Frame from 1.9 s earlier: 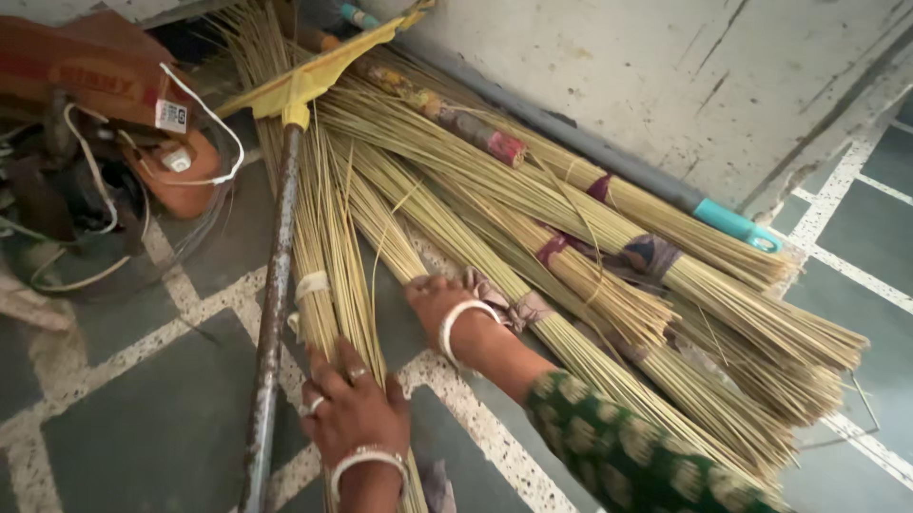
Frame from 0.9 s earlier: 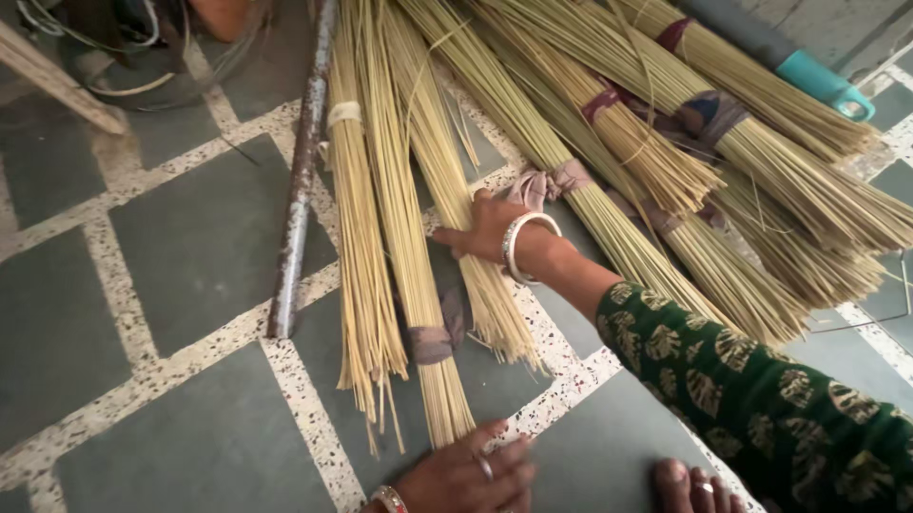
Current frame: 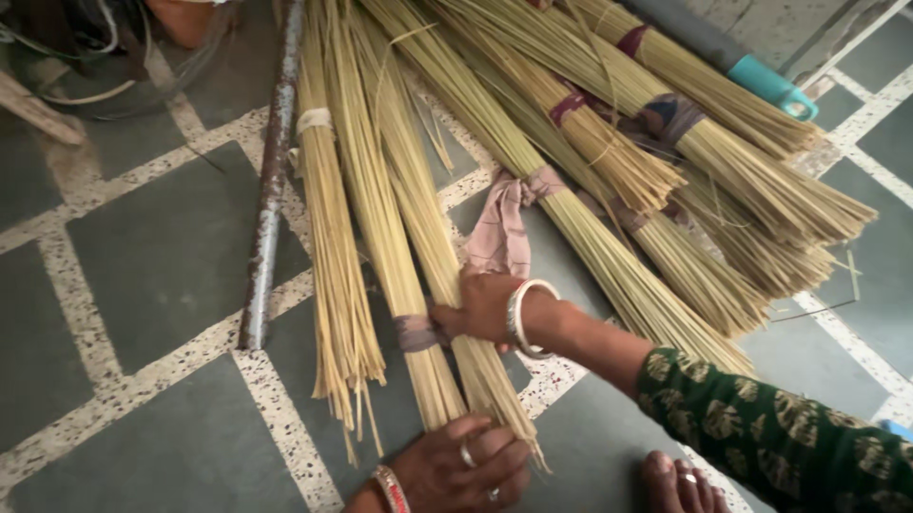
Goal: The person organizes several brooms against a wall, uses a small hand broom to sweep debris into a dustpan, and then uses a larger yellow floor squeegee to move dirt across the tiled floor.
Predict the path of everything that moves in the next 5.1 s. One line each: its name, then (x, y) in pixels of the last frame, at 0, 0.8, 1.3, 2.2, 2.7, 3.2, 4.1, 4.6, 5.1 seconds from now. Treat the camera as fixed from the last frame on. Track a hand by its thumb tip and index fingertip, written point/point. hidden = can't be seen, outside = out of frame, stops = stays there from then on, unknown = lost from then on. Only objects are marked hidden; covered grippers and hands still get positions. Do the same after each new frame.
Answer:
straw broom with white tie: (314, 120) (324, 109) (326, 157) (306, 144) (310, 132) (393, 119) (386, 143) stops
straw broom with wide mauve tie: (374, 207) (389, 197) (385, 202) (393, 176) (388, 152) (431, 154) (417, 178) (420, 183) (416, 186)
straw broom with narrow mauve tie: (425, 214) (430, 186) (407, 179) (377, 181) (392, 159) (523, 170) (550, 199) stops
straw broom with trailing pink cloth: (516, 150) (516, 150) (516, 150) (516, 150) (516, 150) (516, 150) (521, 153) (537, 145) (542, 144)
left hand: (515, 489)/(515, 475) (383, 290)/(330, 253) (399, 366)/(341, 328) (464, 373)/(356, 287) (457, 364)/(368, 282) (553, 344)/(468, 278) (540, 365)/(456, 304) (532, 364)/(459, 308) (517, 356)/(437, 307)
right hand: (431, 313)/(464, 322) (404, 317)/(426, 217) (387, 311)/(417, 221) (396, 267)/(419, 205) (397, 260)/(421, 201) (492, 268)/(514, 207) (587, 318)/(625, 310) (662, 362)/(681, 337) (665, 350)/(669, 332)

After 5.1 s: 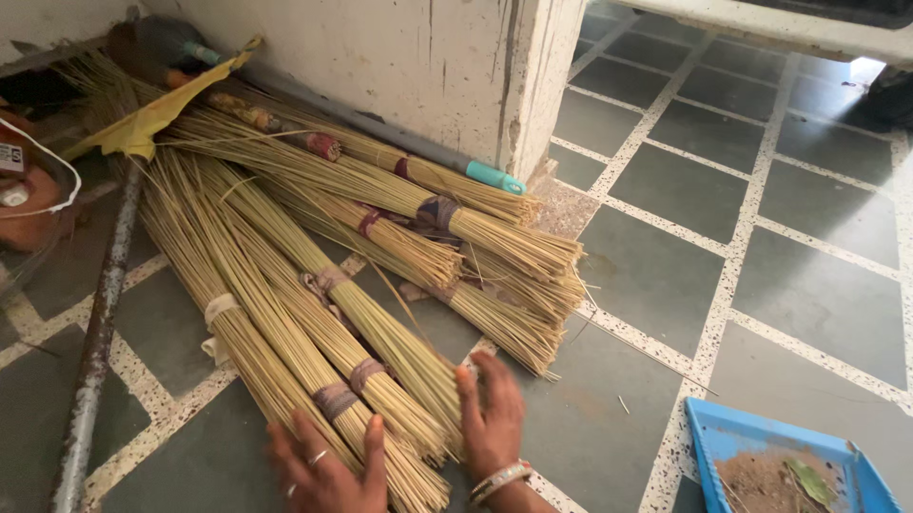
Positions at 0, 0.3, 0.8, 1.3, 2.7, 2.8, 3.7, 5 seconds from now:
straw broom with white tie: (217, 302) (209, 289) (222, 280) (239, 271) (241, 292) stops
straw broom with wide mauve tie: (274, 322) (268, 310) (283, 296) (300, 281) (289, 301) (289, 303) (285, 309) (319, 287)
straw broom with trailing pink cloth: (317, 265) (312, 252) (327, 235) (327, 235) hidden hidden hidden hidden
straw broom with pale pink tie: (417, 278) (417, 278) (417, 278) (425, 259) (401, 254) stops
straw broom with magenta tie: (349, 212) (349, 212) (349, 212) (349, 212) (354, 278) (360, 285) (369, 288) (363, 296)
left hand: (372, 427)/(293, 414) (404, 457)/(380, 424) (460, 426)/(407, 390) (476, 416)/(423, 375) (436, 405)/(423, 381) (434, 406)/(423, 382) (392, 361)/(330, 351) (483, 334)/(439, 305)
right hand: (463, 373)/(476, 357) (430, 437)/(452, 406) (523, 316)/(536, 298) (497, 327)/(498, 310) (457, 386)/(467, 352) (468, 401)/(484, 373) (399, 327)/(401, 284) (477, 255)/(528, 211)

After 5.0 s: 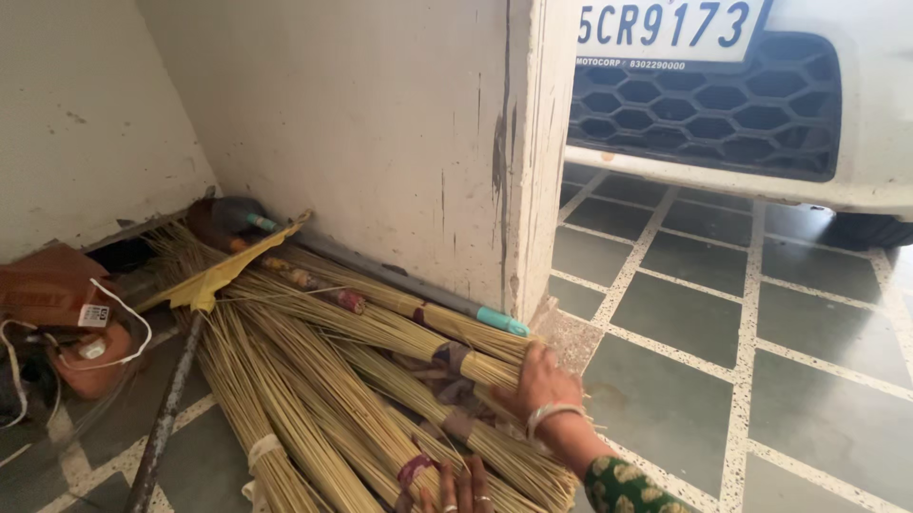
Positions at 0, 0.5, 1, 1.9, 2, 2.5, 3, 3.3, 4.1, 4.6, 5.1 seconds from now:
straw broom with dark purple cloth: (414, 339) (397, 363) (393, 372) stops
straw broom with maroon tie: (397, 301) (397, 301) (397, 301) (387, 331) (377, 335) (354, 334) (324, 375) (316, 375) (309, 422) (265, 402) (295, 409)
left hand: (505, 475)/(458, 442) (505, 460)/(454, 439) (518, 506)/(475, 440) (524, 490)/(493, 435) (524, 483)/(474, 425) (357, 494)/(366, 484) (323, 490)/(344, 511) (380, 432)/(340, 447) outside outside outside
right hand: (492, 394)/(539, 348) (494, 445)/(518, 392) (496, 449)/(504, 436) (463, 404)/(481, 364) (449, 415)/(473, 382) (399, 404)/(430, 386) outside/(411, 481) outside/(409, 488) (289, 486)/(321, 466) (264, 472)/(306, 421) (276, 500)/(329, 452)

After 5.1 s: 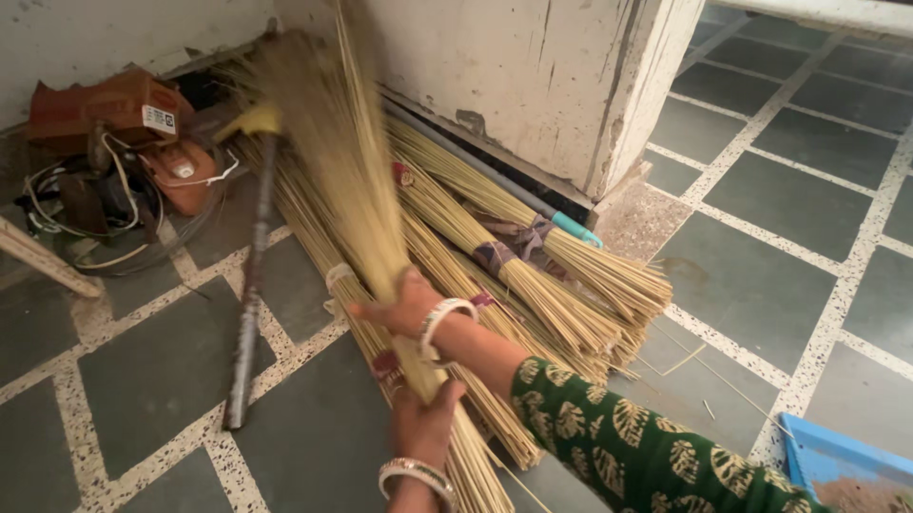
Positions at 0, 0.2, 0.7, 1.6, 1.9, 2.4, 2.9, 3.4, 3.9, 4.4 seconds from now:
straw broom with maroon tie: (371, 242) (384, 251) (412, 220) (395, 243) stops
yellow floor squeegee with metal handle: (257, 242) (257, 242) (257, 242) (260, 223) (235, 195) (223, 194) (155, 135) (78, 113) (31, 227) (61, 302)
left hand: (453, 384)/(435, 378) (479, 379)/(458, 366) (485, 356)/(428, 335) (252, 373)/(230, 384) (209, 336)/(193, 366) (201, 314)/(174, 334) (201, 269)/(216, 289) (181, 259)/(196, 275) (162, 346)/(190, 364) (172, 418)/(180, 444)
right hand: (355, 315)/(399, 288) (395, 335)/(429, 292) (404, 287)/(435, 242) (285, 345)/(316, 317) (260, 306)/(284, 310) (169, 292)/(182, 292) (161, 263)/(171, 242) (147, 263)/(146, 232) (123, 354)/(124, 326) (182, 408)/(179, 376)

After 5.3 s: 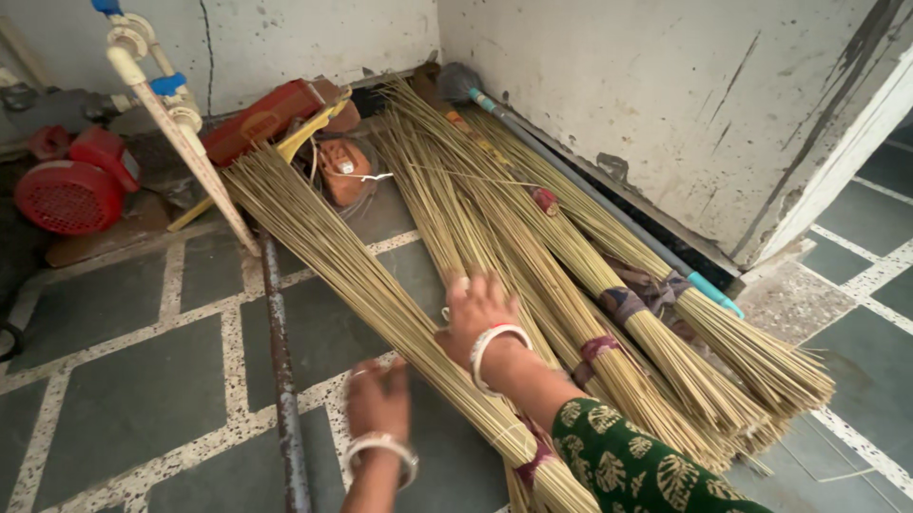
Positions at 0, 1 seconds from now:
straw broom with maroon tie: (407, 331) (455, 322)
left hand: (397, 362)/(376, 365) (488, 306)/(468, 309)
right hand: (441, 339)/(451, 275) (505, 389)/(520, 365)

